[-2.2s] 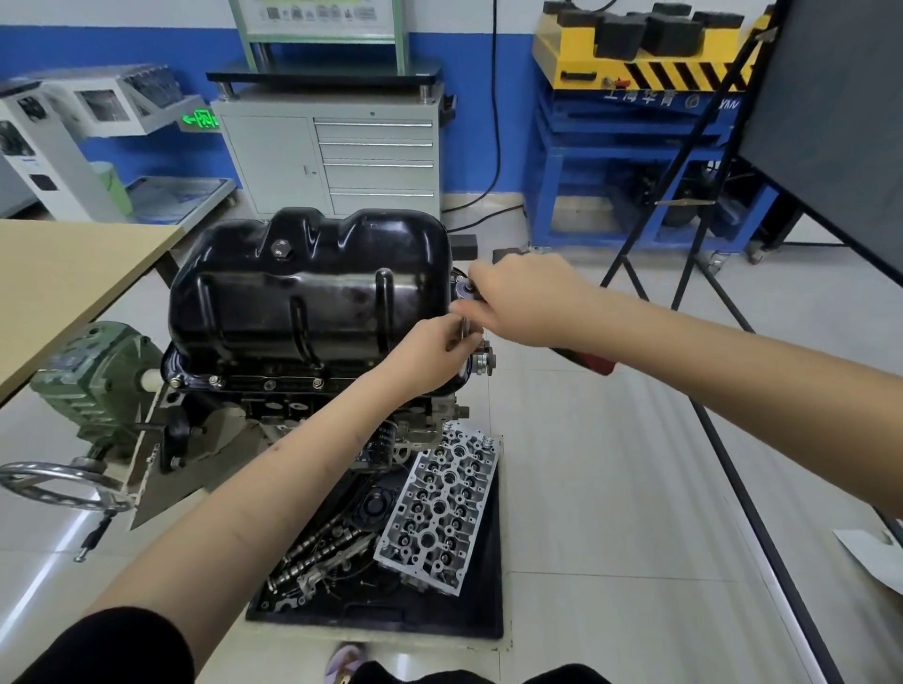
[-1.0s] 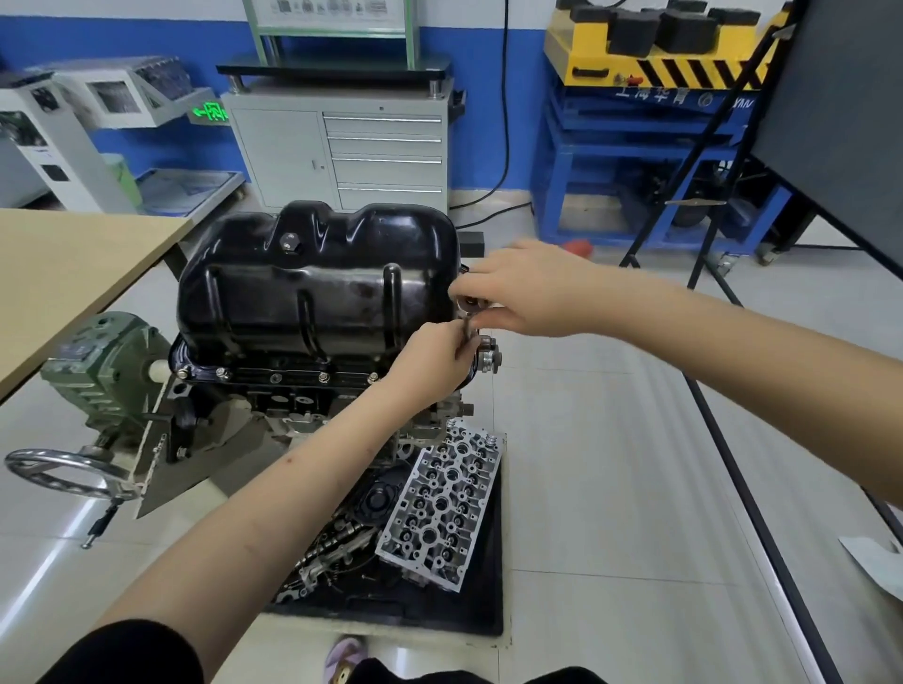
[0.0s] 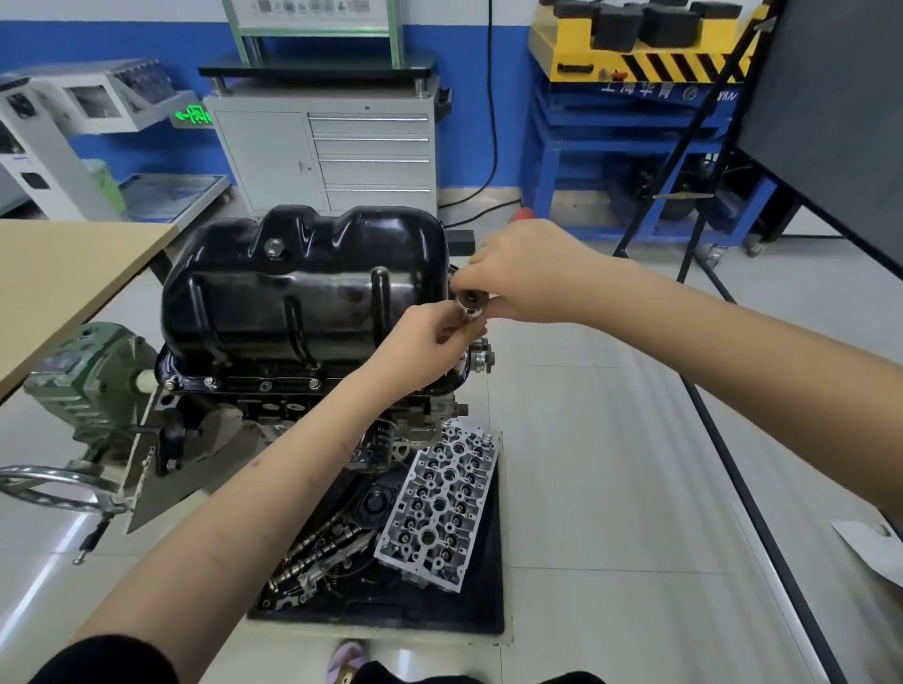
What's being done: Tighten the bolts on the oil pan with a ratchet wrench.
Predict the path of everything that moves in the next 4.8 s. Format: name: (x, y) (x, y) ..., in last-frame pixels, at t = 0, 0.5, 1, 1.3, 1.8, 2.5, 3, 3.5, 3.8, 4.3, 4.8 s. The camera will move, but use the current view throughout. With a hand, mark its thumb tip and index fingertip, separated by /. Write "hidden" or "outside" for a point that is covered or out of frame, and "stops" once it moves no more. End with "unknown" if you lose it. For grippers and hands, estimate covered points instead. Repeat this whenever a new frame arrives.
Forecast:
red-handled ratchet wrench: (495, 264) (477, 255) (490, 270) (514, 310) (505, 278) (514, 342) (526, 288) (517, 323) (502, 355) (526, 313) (531, 324)
left hand: (477, 315)/(469, 328) (475, 324)/(469, 338) (473, 323)/(474, 336) (472, 348)/(474, 342) (459, 350)/(461, 352) (477, 247)/(484, 287) (474, 266)/(498, 297) (476, 311)/(481, 321) (480, 314)/(487, 328) (475, 321)/(486, 337) (471, 325)/(484, 330)
right hand: (465, 293)/(457, 283) (472, 297)/(444, 300) (464, 307)/(454, 296) (445, 315)/(495, 311) (470, 307)/(465, 293) (473, 320)/(491, 347) (513, 304)/(526, 315) (488, 323)/(501, 347) (463, 367)/(470, 368) (512, 317)/(535, 330) (530, 340)/(515, 350)

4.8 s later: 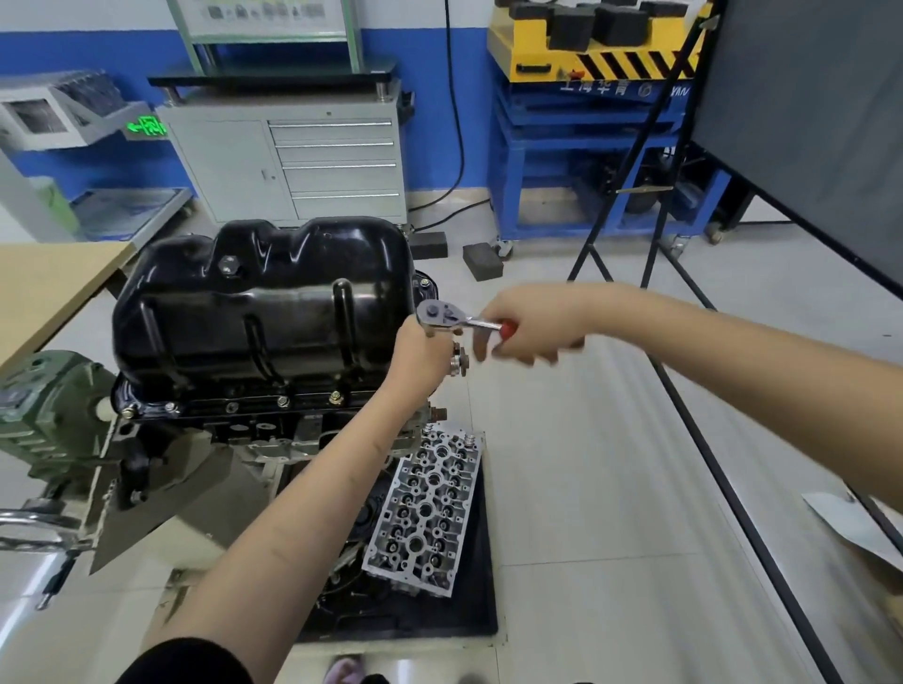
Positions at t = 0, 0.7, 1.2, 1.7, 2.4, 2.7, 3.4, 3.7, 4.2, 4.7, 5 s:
red-handled ratchet wrench: (497, 327) (462, 361) (468, 280) (467, 358) (511, 307) (522, 307) (504, 324) (499, 318) (490, 306) (435, 255) (435, 255)
left hand: (438, 331)/(450, 336) (442, 312)/(449, 322) (439, 319)/(430, 334) (440, 329)/(431, 342) (412, 407)/(407, 386) (435, 403)/(422, 369) (415, 384)/(416, 371) (424, 379)/(431, 370) (441, 351)/(419, 373) (444, 339)/(429, 361) (439, 335)/(429, 356)
right hand: (496, 344)/(482, 354) (435, 391)/(447, 382) (472, 270)/(447, 273) (427, 377)/(441, 380) (426, 279)/(425, 278) (436, 273)/(436, 273) (417, 301)/(414, 298) (418, 326)/(407, 321) (417, 314)/(444, 297) (429, 318)/(400, 305) (403, 333)/(433, 294)

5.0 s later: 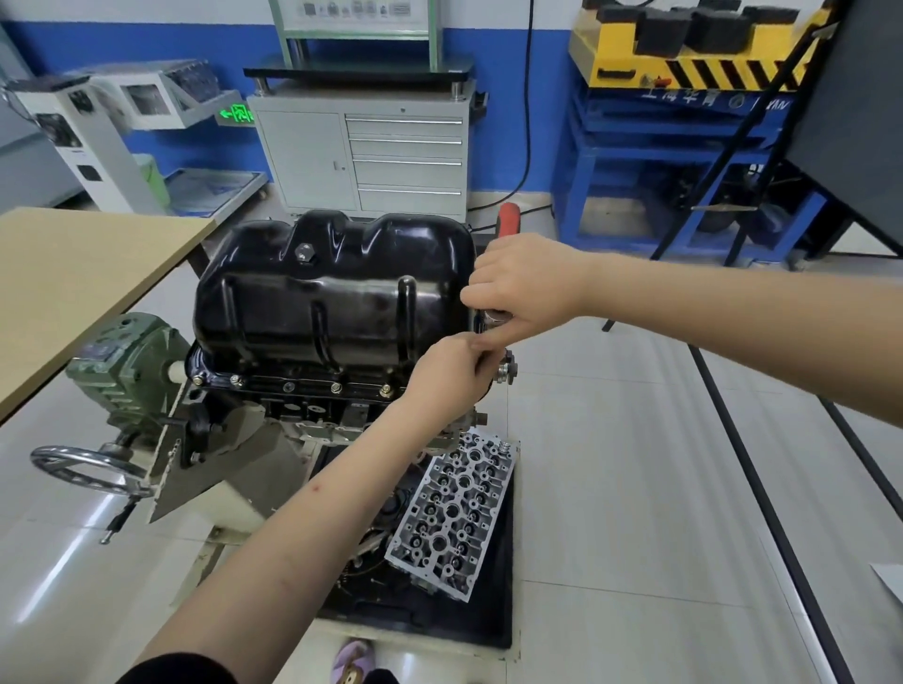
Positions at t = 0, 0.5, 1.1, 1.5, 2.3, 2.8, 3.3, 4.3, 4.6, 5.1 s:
red-handled ratchet wrench: (504, 261) (521, 275) (561, 312) (516, 267) (526, 278) (577, 348) (546, 337) (572, 335) (550, 346) (502, 361)
left hand: (496, 342)/(483, 362) (488, 346)/(482, 362) (493, 346)/(480, 361) (494, 351)/(476, 370) (493, 354)/(471, 376) (500, 345)/(483, 363) (491, 352)/(472, 371) (476, 410)/(470, 376) (458, 408)/(461, 398) (441, 406)/(448, 390)
right hand: (464, 337)/(497, 301) (445, 352)/(480, 319) (498, 339)/(499, 314) (493, 296)/(476, 300) (486, 331)/(487, 308) (489, 323)/(516, 331) (470, 327)/(503, 326) (504, 274)/(516, 280) (478, 291)/(499, 294) (435, 302)/(437, 301)

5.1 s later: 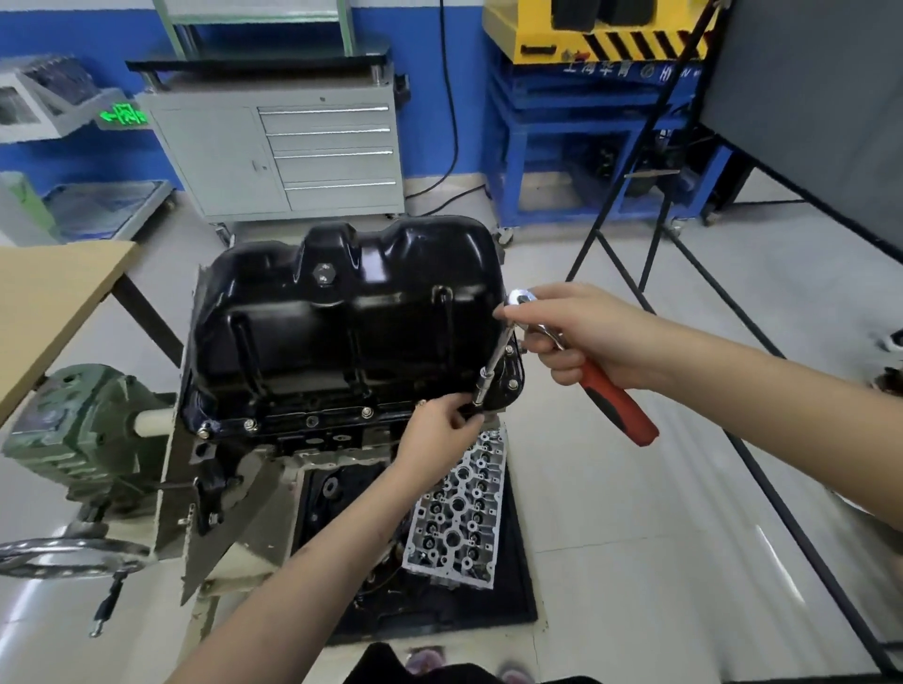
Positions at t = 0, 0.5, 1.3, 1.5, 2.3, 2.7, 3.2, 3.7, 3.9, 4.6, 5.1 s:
red-handled ratchet wrench: (578, 360) (578, 370) (535, 290) (557, 376) (542, 304) (534, 288) (541, 302) (545, 307) (568, 336) (552, 301) (582, 331)
left hand: (481, 410)/(480, 392) (479, 406)/(482, 396) (502, 368)/(479, 385) (495, 356)/(482, 370) (501, 362)/(474, 386) (505, 355)/(475, 385) (503, 359)/(471, 380) (505, 356)/(472, 381) (500, 343)/(466, 374) (507, 350)/(473, 374) (511, 350)/(480, 375)
right hand: (496, 310)/(495, 308) (484, 335)/(499, 351) (506, 352)/(470, 332) (467, 360)/(502, 338) (494, 349)/(498, 317) (502, 340)/(473, 324) (501, 337)/(495, 312) (492, 341)/(494, 313) (481, 339)/(497, 307) (495, 341)/(513, 309) (500, 339)/(523, 314)

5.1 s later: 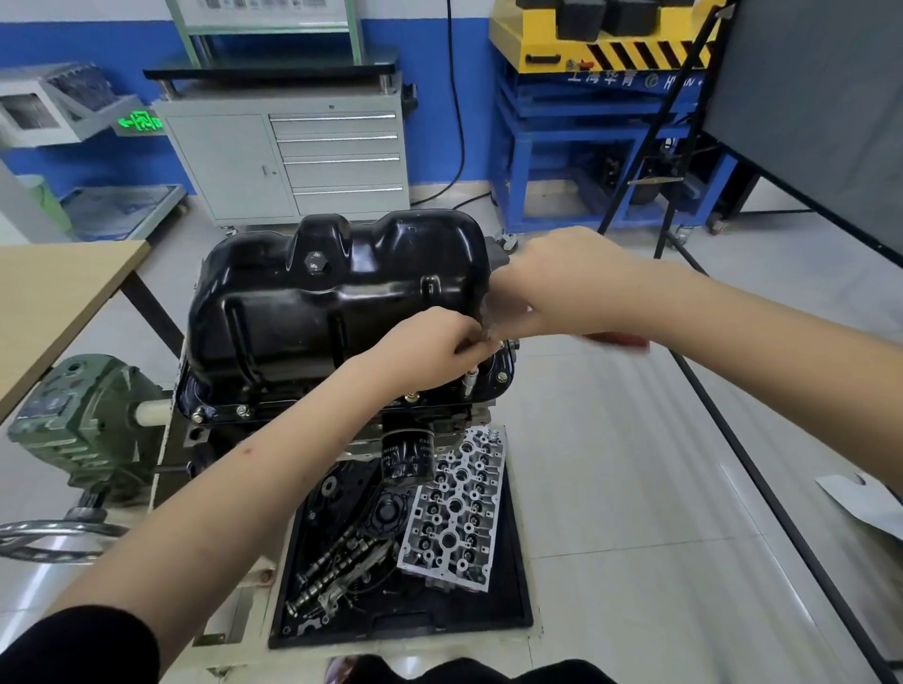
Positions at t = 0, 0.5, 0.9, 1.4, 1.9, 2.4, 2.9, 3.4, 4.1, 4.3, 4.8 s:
red-handled ratchet wrench: (564, 320) (548, 367) (554, 348) (553, 361) (546, 360) (556, 343) (556, 340) (551, 322) (538, 303) (551, 344) (554, 330)
right hand: (484, 326)/(508, 303) (472, 344)/(509, 311) (471, 338)/(504, 305) (475, 332)/(514, 303) (469, 337)/(504, 304) (473, 328)/(509, 298) (473, 330)/(502, 302) (469, 324)/(487, 299) (476, 331)/(482, 305) (466, 338)/(484, 307) (469, 330)/(491, 308)

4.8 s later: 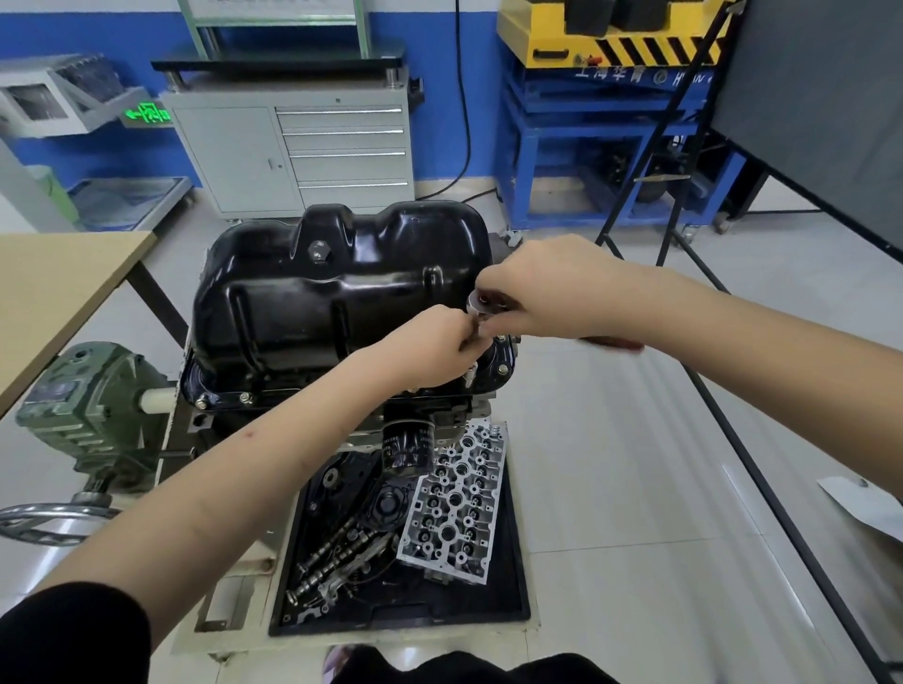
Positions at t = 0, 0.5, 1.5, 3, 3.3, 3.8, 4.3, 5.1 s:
red-handled ratchet wrench: (555, 322) (527, 293) (513, 275) (506, 263) (558, 319) (523, 291) (510, 269) (532, 288)
right hand: (470, 320)/(493, 298) (474, 314)/(471, 289) (481, 310)/(473, 292) (489, 317)/(464, 302) (476, 319)/(496, 294) (472, 317)/(475, 293) (484, 314)/(455, 288) (479, 312)/(489, 289)

